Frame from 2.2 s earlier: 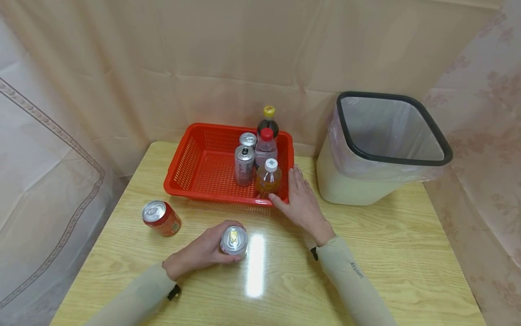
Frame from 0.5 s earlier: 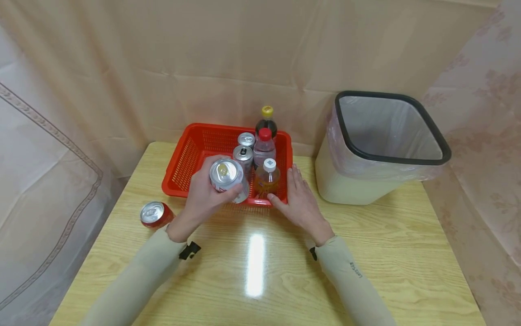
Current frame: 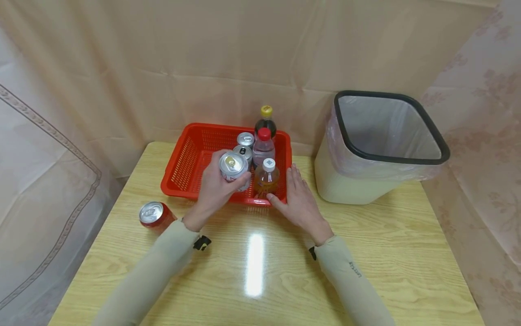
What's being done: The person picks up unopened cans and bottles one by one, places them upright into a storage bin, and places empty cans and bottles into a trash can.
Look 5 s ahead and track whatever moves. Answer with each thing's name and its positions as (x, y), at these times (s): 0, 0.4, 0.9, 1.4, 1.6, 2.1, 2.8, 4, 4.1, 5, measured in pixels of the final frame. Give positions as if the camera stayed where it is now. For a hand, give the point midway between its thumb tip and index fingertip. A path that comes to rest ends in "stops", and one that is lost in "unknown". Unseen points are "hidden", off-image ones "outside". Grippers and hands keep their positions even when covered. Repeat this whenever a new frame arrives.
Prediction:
silver can with gold pull tab: (235, 170) (240, 173) (241, 176) (241, 180) stops
left hand: (242, 164) (245, 167) (247, 171) (246, 175) (247, 177) (247, 180) (243, 175) (181, 164) (173, 165) (154, 199)

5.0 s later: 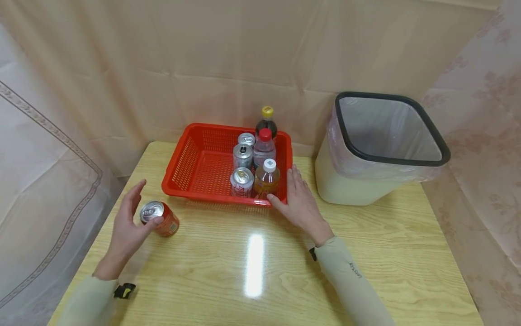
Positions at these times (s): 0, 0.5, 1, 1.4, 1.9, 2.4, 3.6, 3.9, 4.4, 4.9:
red soda can: (160, 219) (160, 219) (159, 218) (158, 215) (156, 201) (180, 177) (214, 168) (217, 171) (219, 176) hidden
left hand: (155, 199) (162, 206) (164, 210) (162, 207) (161, 192) (185, 169) (220, 159) (223, 164) (225, 173) unknown

